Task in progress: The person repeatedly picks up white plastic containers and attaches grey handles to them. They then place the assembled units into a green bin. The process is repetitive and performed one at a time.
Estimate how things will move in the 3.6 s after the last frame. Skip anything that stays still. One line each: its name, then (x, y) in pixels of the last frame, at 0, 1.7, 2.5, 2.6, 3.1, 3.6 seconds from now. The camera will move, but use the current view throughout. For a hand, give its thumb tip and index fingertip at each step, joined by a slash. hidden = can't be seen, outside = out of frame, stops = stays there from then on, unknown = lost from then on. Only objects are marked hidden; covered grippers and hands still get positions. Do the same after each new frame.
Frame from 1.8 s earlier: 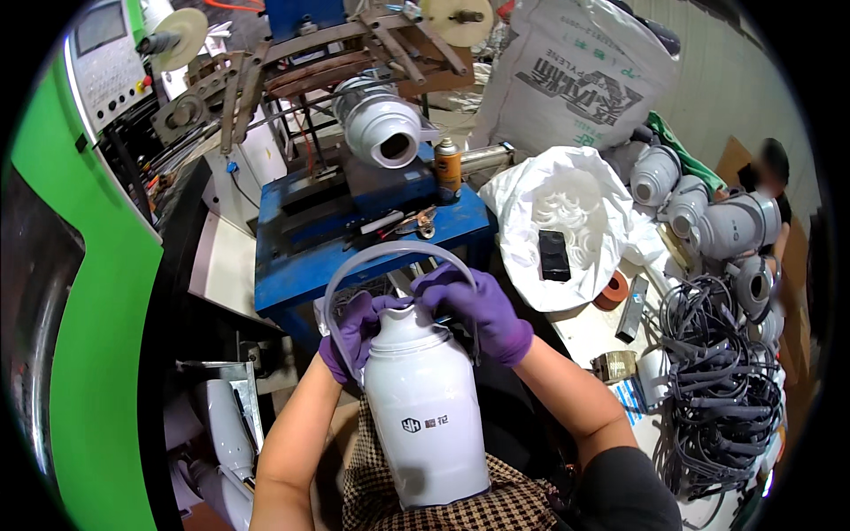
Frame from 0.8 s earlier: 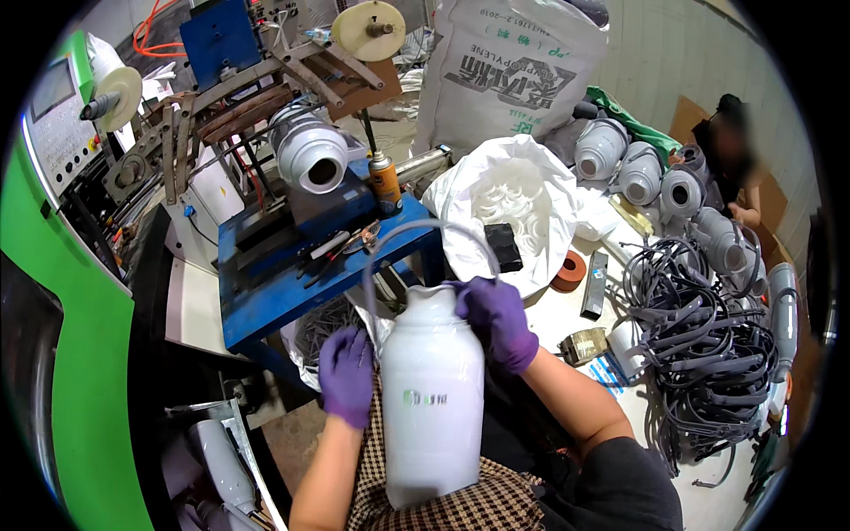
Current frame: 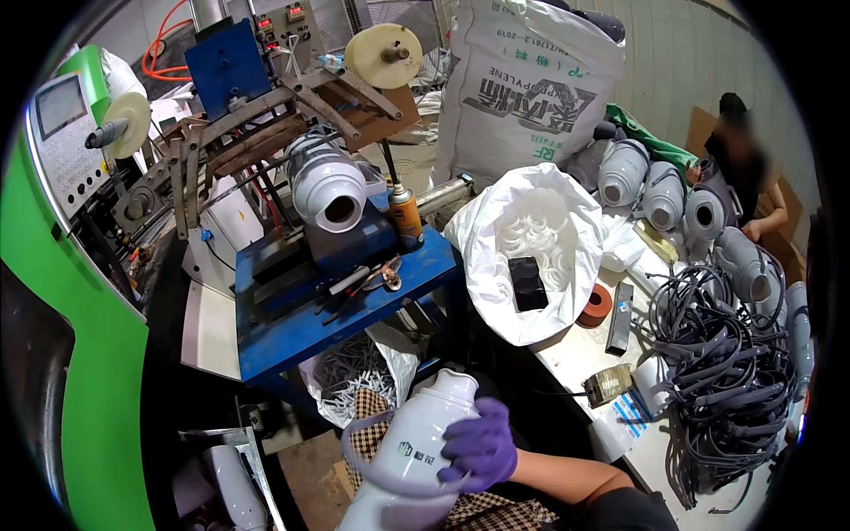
white plastic flask shell: (414, 458) hidden hidden hidden (623, 171) (623, 171)
white plastic flask shell: (236, 486) (225, 482) (226, 502) (222, 512) (308, 480) (337, 449)
grey curved handle: (365, 471) hidden hidden hidden hidden (659, 284)
left hand: (385, 472)/(374, 457) outside/(274, 528) (230, 530)/outside (234, 530)/outside (380, 491)/(345, 463) (420, 488)/(422, 462)

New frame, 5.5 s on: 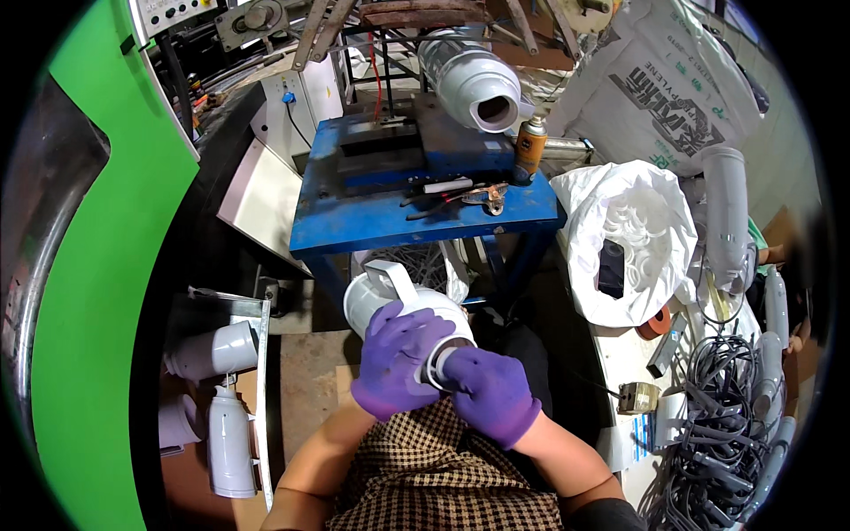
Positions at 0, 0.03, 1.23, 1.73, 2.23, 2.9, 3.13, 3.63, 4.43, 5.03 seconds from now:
white plastic flask shell: (471, 82) (471, 82) (471, 82) (471, 82) (471, 82) (471, 85) (512, 244) (487, 374) (511, 378) (494, 340)
white plastic flask shell: (405, 323) (404, 323) (448, 360) (454, 365) (469, 368) (345, 310) (312, 228) (449, 80) (457, 76) (372, 95)
left hand: (449, 381)/(450, 327) (451, 382)/(456, 330) (432, 451)/(436, 440) (435, 465)/(446, 456) (443, 481)/(466, 457) (316, 406)/(297, 383) (307, 351)/(270, 299) (495, 141)/(508, 97) (514, 200)/(544, 160) (484, 429)/(505, 428)
right hand: (455, 384)/(444, 372) (458, 382)/(448, 371) (629, 429)/(637, 425) (618, 407)/(622, 407) (495, 312)/(504, 295) (478, 148)/(490, 132) (521, 368)/(544, 353) (501, 474)/(505, 462) (617, 364)/(623, 355) (730, 319)/(733, 324)

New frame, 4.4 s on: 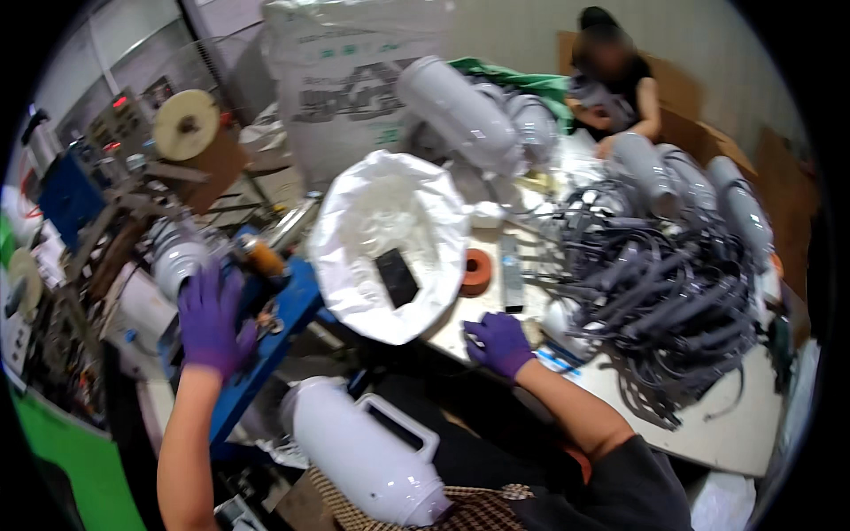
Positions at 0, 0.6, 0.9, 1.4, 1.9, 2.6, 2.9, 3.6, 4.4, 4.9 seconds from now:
white plastic flask shell: (365, 449) (328, 435) (240, 446) (348, 466) (354, 474) (353, 478) (365, 469) (356, 478) (363, 466) (361, 461)
grey curved handle: hidden hidden hidden (656, 122) (230, 324) (228, 360) (245, 338) (237, 404) (260, 344) (434, 470)
left hand: (251, 337)/(240, 292) (370, 500)/(378, 492) (178, 468)/(164, 443) (261, 412)/(272, 410) (264, 423)/(274, 406) (277, 427)/(290, 411) (294, 406)/(311, 400) (283, 422)/(293, 403) (268, 437)/(264, 421) (335, 483)/(327, 473)
right hand: (473, 342)/(471, 332) (546, 196)/(560, 191) (535, 199)/(558, 204) (626, 155)/(616, 135) (318, 349)/(297, 350) (305, 394)/(313, 394) (312, 381)/(326, 380) (303, 424)/(305, 417) (337, 365)/(321, 371) (348, 345)/(344, 376)

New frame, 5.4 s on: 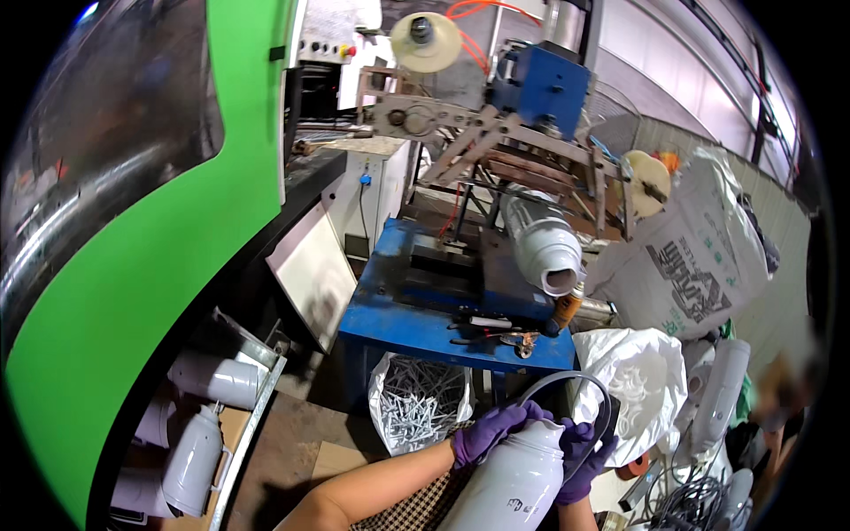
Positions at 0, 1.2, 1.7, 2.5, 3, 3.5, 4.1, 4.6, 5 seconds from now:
white plastic flask shell: (515, 485) (658, 430) hidden hidden hidden hidden hidden hidden hidden
white plastic flask shell: (193, 462) (193, 462) (193, 462) (210, 457) (395, 483) (393, 479) (461, 441) (444, 392) (432, 429)
white plastic sprue: hidden hidden hidden hidden (434, 492) (402, 487) (482, 485) hidden hidden
left hand: (518, 404)/(537, 418) (400, 429)/(404, 413) (246, 457)/(252, 457) (228, 500)/(216, 489) (332, 525)/(309, 481) (417, 502)/(406, 466) (474, 487)/(482, 465) (445, 414)/(415, 363) (421, 463)/(412, 418)
right hand: (587, 436)/(580, 429) (713, 458)/(711, 441) unknown

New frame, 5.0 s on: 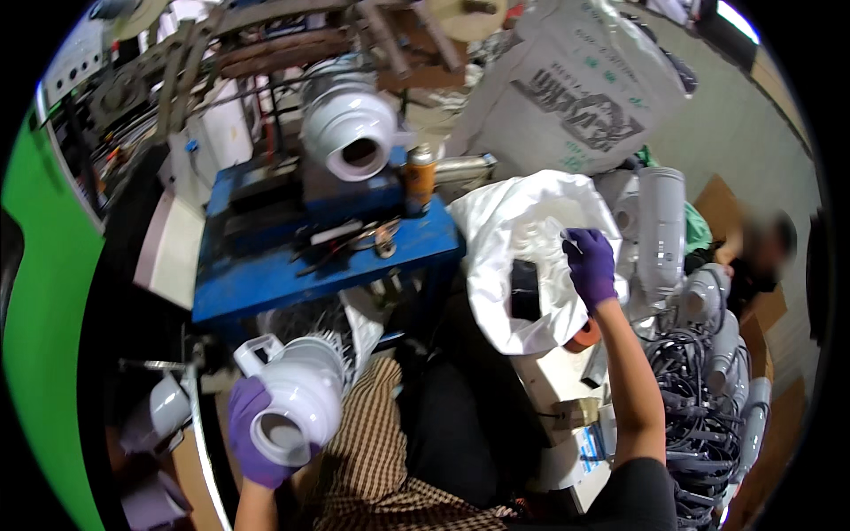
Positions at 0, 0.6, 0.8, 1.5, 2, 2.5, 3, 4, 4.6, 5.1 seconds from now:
white plastic flask shell: (348, 123) (348, 123) (348, 123) (348, 123) (348, 123) (348, 123) (348, 123) (400, 413) (391, 416) (374, 396)
white plastic flask shell: (299, 396) (294, 428) (294, 424) (324, 409) (375, 410) (390, 413) (374, 423) (305, 209) (357, 100) (217, 164)
white plastic ring: (568, 247) (390, 424) (333, 434) hidden hidden hidden hidden hidden hidden hidden
small blue and white sticker: hidden hidden hidden hidden (582, 447) (501, 412) (383, 358) (358, 117) hidden hidden
left hand: (312, 433)/(269, 395) (334, 435)/(301, 398) (347, 443)/(328, 397) (384, 448)/(371, 415) (362, 508)/(386, 502) (378, 493)/(406, 500) (356, 507)/(376, 500) (297, 329)/(267, 271) (359, 159)/(377, 134) (406, 519)/(436, 518)
right hand: (563, 254)/(561, 236) (379, 449)/(381, 436) (348, 461)/(328, 438) (367, 468)/(355, 455) (577, 460)/(587, 453) (517, 419)/(517, 416) (401, 352)/(411, 322) (434, 505)/(440, 501) (537, 420)/(540, 406) (579, 381)/(581, 375)

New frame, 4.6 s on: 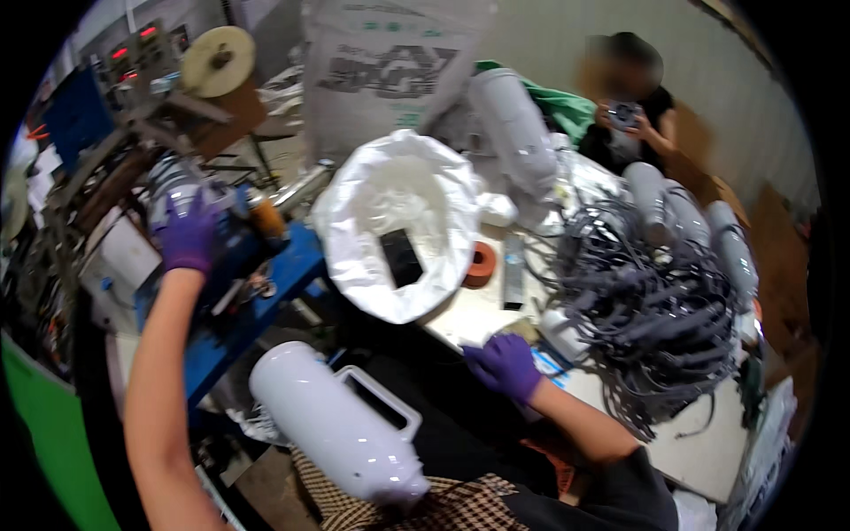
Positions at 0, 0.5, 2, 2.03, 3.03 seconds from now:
white plastic flask shell: (335, 425) (326, 414) (335, 462) (336, 462) (344, 458)
white plastic flask shell: (177, 192) (101, 301) stops
grey curved handle: hidden hidden (200, 323) (196, 326) (236, 301)
left hand: (208, 232)/(212, 205) (400, 509)/(428, 496) (244, 411)/(257, 384) (244, 410)/(257, 384) (232, 388)/(216, 366)
right hand: (472, 367)/(467, 354) (490, 312)/(492, 305) (268, 351)/(258, 352) (263, 365)/(257, 357) (322, 350)/(289, 368)

